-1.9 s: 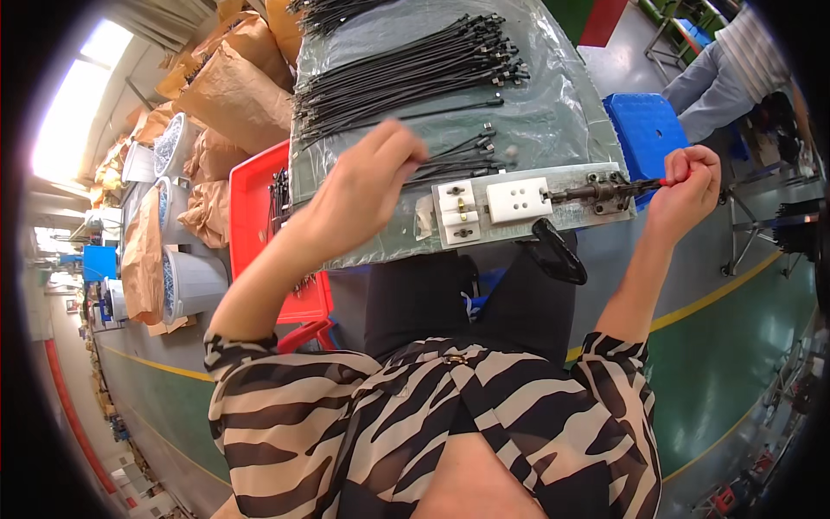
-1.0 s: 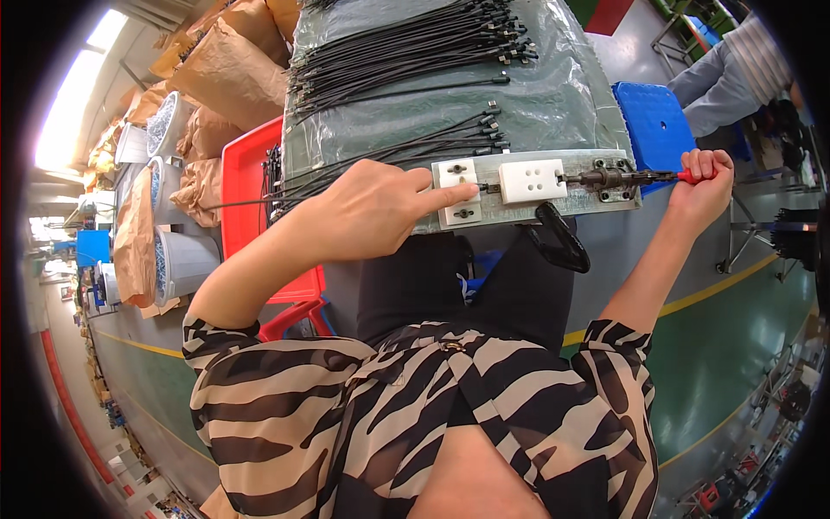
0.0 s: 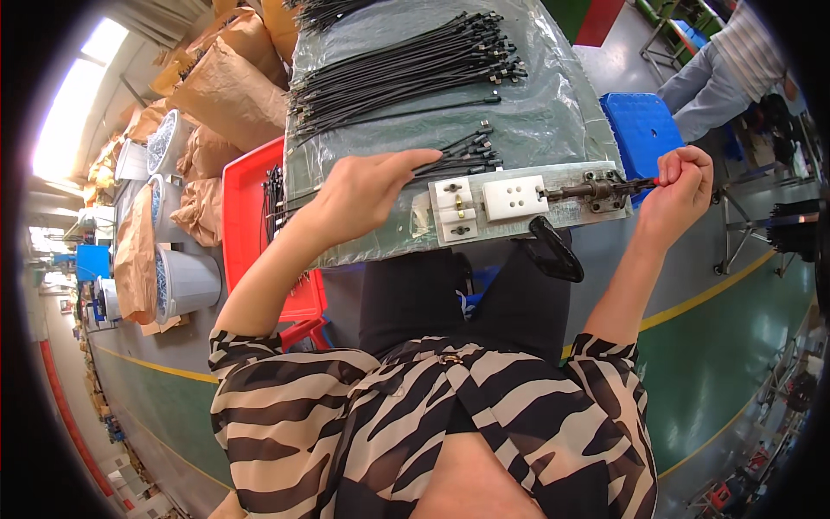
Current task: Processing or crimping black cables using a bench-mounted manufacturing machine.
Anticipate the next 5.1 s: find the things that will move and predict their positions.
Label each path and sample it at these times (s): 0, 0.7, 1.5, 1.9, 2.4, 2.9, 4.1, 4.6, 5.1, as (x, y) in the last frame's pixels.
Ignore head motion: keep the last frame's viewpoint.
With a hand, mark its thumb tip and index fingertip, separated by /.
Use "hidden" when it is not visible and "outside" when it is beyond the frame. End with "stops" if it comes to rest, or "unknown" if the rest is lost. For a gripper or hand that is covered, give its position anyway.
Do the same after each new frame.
red-handled toggle clamp lever: (659, 182) (643, 189) (609, 178) (653, 183) (684, 184) (680, 183) (627, 183) (668, 181) (679, 182)
black cable with metal ends: (363, 186) (358, 246) (370, 229) (373, 236) hidden hidden hidden hidden hidden
black cable with metal ends: (397, 114) (397, 114) (397, 114) (397, 114) (399, 116) (377, 185) (363, 234) (367, 186) hidden
left hand: (402, 174)/(433, 153) (396, 244)/(444, 219) (407, 234)/(462, 207) (419, 229)/(467, 210) (469, 118)/(477, 103) (435, 165)/(470, 148) (412, 236)/(461, 217) (410, 176)/(427, 162) (459, 82)/(459, 76)
right hand: (681, 157)/(676, 151) (670, 166)/(664, 159) (619, 166)/(605, 164) (668, 162)/(658, 164) (713, 162)/(712, 155) (708, 161)/(707, 156) (631, 164)/(619, 158) (697, 157)/(697, 151) (706, 157)/(706, 151)

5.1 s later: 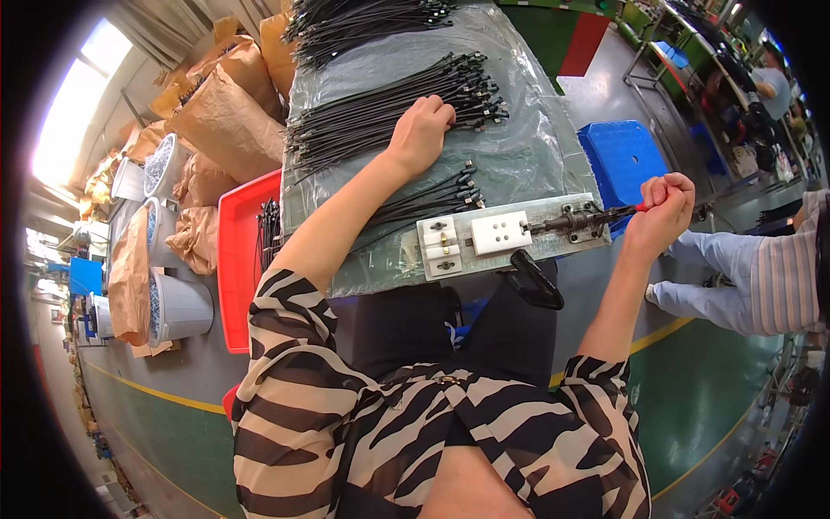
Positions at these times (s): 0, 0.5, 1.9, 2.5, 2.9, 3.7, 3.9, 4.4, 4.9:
red-handled toggle clamp lever: (643, 208) (645, 210) (548, 228) (619, 209) (618, 209) (625, 213) (600, 213) (641, 195) (644, 182)
black cable with metal ends: (397, 140) (385, 243) (348, 280) hidden hidden hidden hidden hidden hidden
black cable with metal ends: hidden hidden hidden hidden (379, 139) (358, 263) (362, 261) (369, 208) hidden
left hand: (448, 125)/(448, 119) (434, 230)/(460, 225) (395, 276)/(431, 258) (435, 165)/(443, 154) (429, 121)/(434, 116) (396, 265)/(433, 248) (403, 261)/(442, 244) (395, 205)/(422, 186) (454, 109)/(453, 105)
right hand: (669, 182)/(668, 177) (673, 190)/(674, 182) (567, 211)/(558, 203) (636, 188)/(625, 180) (636, 185)/(625, 180) (654, 189)/(652, 184) (616, 193)/(603, 187) (668, 171)/(664, 172) (673, 157)/(671, 151)

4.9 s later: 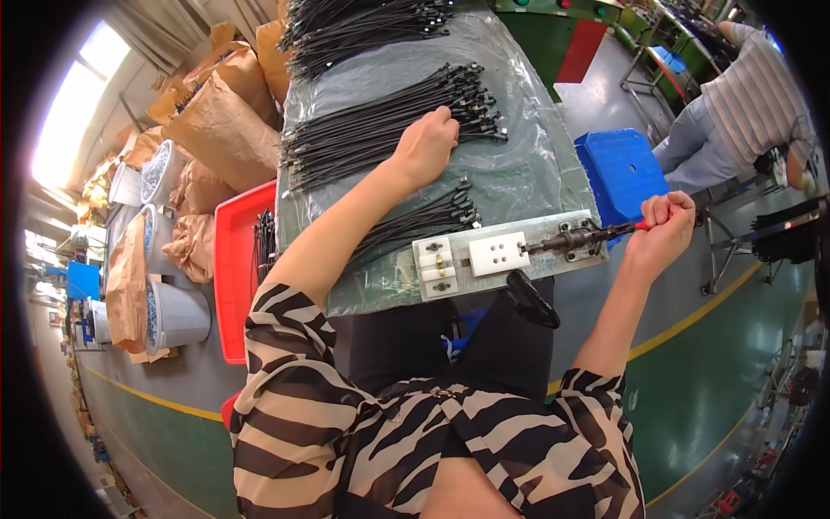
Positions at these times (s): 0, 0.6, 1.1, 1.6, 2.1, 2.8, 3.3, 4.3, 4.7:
red-handled toggle clamp lever: (642, 226) (641, 238) (617, 253) (600, 252) (615, 248) (637, 243) (643, 239) (610, 256) (632, 248)
black cable with metal ends: (397, 151) (372, 274) (358, 305) (352, 295) (345, 293) hidden hidden hidden hidden
black cable with metal ends: hidden (393, 177) (393, 177) (393, 177) (393, 177) (400, 173) (372, 274) (357, 299) hidden
left hand: (451, 143)/(450, 139) (418, 267)/(426, 261) (399, 301)/(427, 286) (394, 298)/(434, 285) (389, 289)/(423, 277) (454, 155)/(456, 149) (403, 278)/(445, 264) (386, 300)/(427, 283) (427, 211)/(441, 196)
right hand: (672, 200)/(671, 195) (671, 216)/(668, 212) (647, 229)/(642, 222) (622, 232)/(613, 225) (626, 229)/(618, 226) (662, 219)/(653, 214) (669, 217)/(672, 213) (617, 236)/(610, 232) (663, 222)/(661, 217)

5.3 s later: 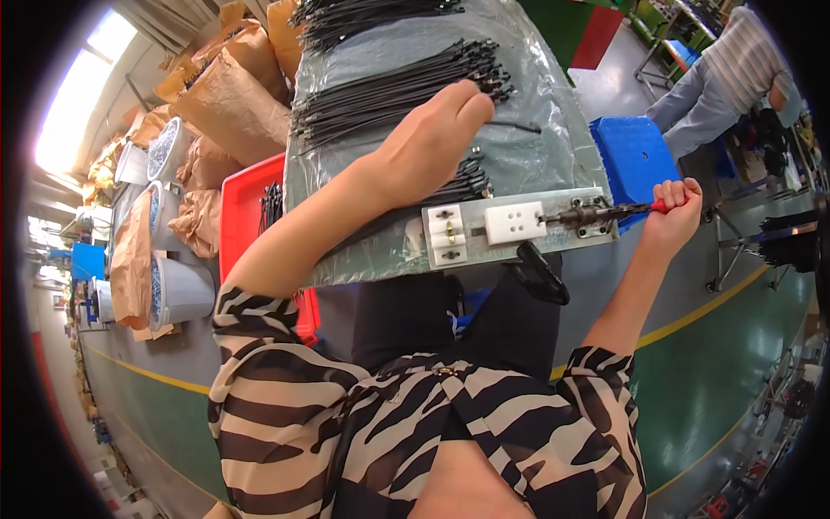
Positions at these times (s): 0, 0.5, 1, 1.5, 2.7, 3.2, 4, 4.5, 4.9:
red-handled toggle clamp lever: (659, 206) (645, 212) (636, 219) (559, 218) (658, 209) (636, 212) (563, 215) (644, 203) (645, 213)
black cable with metal ends: (415, 135) (363, 257) (355, 266) (353, 265) hidden hidden hidden hidden hidden
black cable with metal ends: hidden hidden hidden hidden (394, 148) (361, 256) (357, 257) (367, 203) hidden
left hand: (461, 129)/(485, 116) (394, 255)/(440, 238) (398, 263)/(442, 247) (396, 262)/(440, 246) (451, 134)/(473, 126) (405, 251)/(440, 239) (405, 253)/(445, 240) (435, 173)/(448, 165) (440, 133)/(446, 129)
right hand: (684, 182)/(685, 181) (673, 191)/(674, 184) (668, 193)/(666, 185) (571, 199)/(564, 195) (683, 184)/(683, 179) (668, 187)/(665, 179) (568, 198)/(559, 197) (677, 178)/(676, 172) (679, 186)/(678, 180)

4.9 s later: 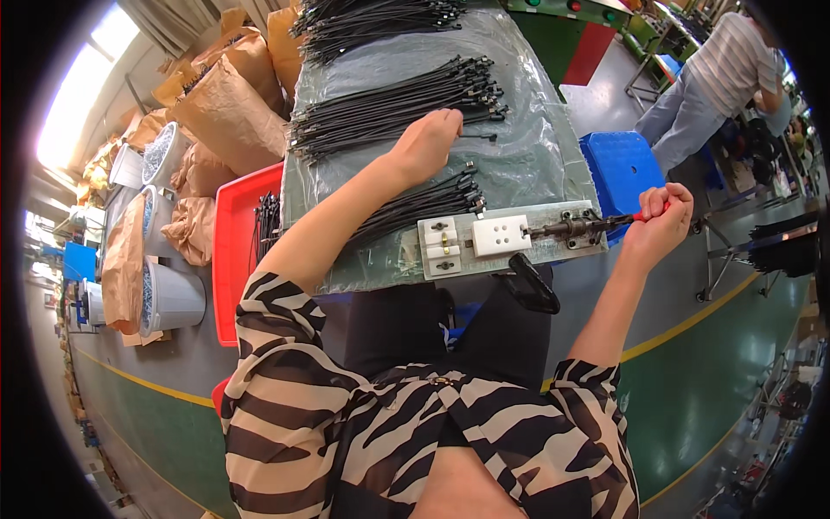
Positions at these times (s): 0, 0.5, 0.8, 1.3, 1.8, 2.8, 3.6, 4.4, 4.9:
red-handled toggle clamp lever: (638, 217) (642, 215) (646, 220) (568, 216) (644, 205) (649, 212) (554, 223) (654, 208) (652, 219)
black cable with metal ends: (401, 143) (369, 254) (367, 260) (365, 256) (364, 208) hidden hidden hidden hidden
black cable with metal ends: hidden hidden hidden hidden hidden (381, 218) (357, 265) hidden hidden
black cable with metal ends: hidden hidden hidden hidden hidden (406, 133) (406, 133) (407, 123) (425, 132)
left hand: (447, 138)/(453, 134) (408, 250)/(446, 237) (411, 258)/(451, 242) (410, 257)/(449, 243) (409, 198)/(428, 181) (412, 217)/(453, 200) (397, 263)/(440, 249) (470, 120)/(474, 112) (482, 121)/(517, 109)
right hand: (671, 191)/(669, 185) (667, 197)/(669, 191) (669, 203)/(669, 193) (588, 196)/(577, 195) (667, 176)/(669, 184) (671, 188)/(672, 197) (567, 203)/(564, 210) (678, 184)/(678, 187) (670, 196)/(672, 202)

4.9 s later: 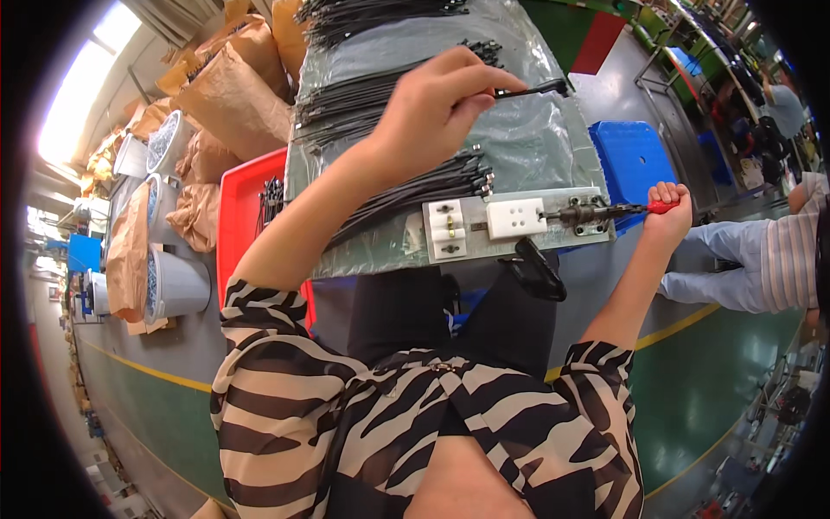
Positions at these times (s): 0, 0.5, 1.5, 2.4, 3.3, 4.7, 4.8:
red-handled toggle clamp lever: (658, 208) (648, 207) (650, 203) (634, 208) (557, 194) (673, 198) (668, 204)
black cable with metal ends: (421, 110) (366, 241) (363, 216) hidden hidden hidden hidden
bundle of black cables: (392, 201) (392, 201) (392, 201) (350, 219) (263, 229) stops
black cable with metal ends: hidden hidden hidden hidden hidden (392, 118) (380, 145)
left hand: (480, 99)/(517, 86) (403, 237)/(447, 226) (392, 207)/(425, 191) (350, 224)/(351, 207) (214, 199)/(205, 192) (432, 121)/(444, 107) (429, 147)/(445, 132)
right hand: (676, 185)/(678, 190) (668, 184)/(670, 190) (671, 179)/(672, 184) (662, 188)/(660, 189) (582, 158)/(578, 167) (696, 171)/(695, 176) (691, 177)/(690, 183)

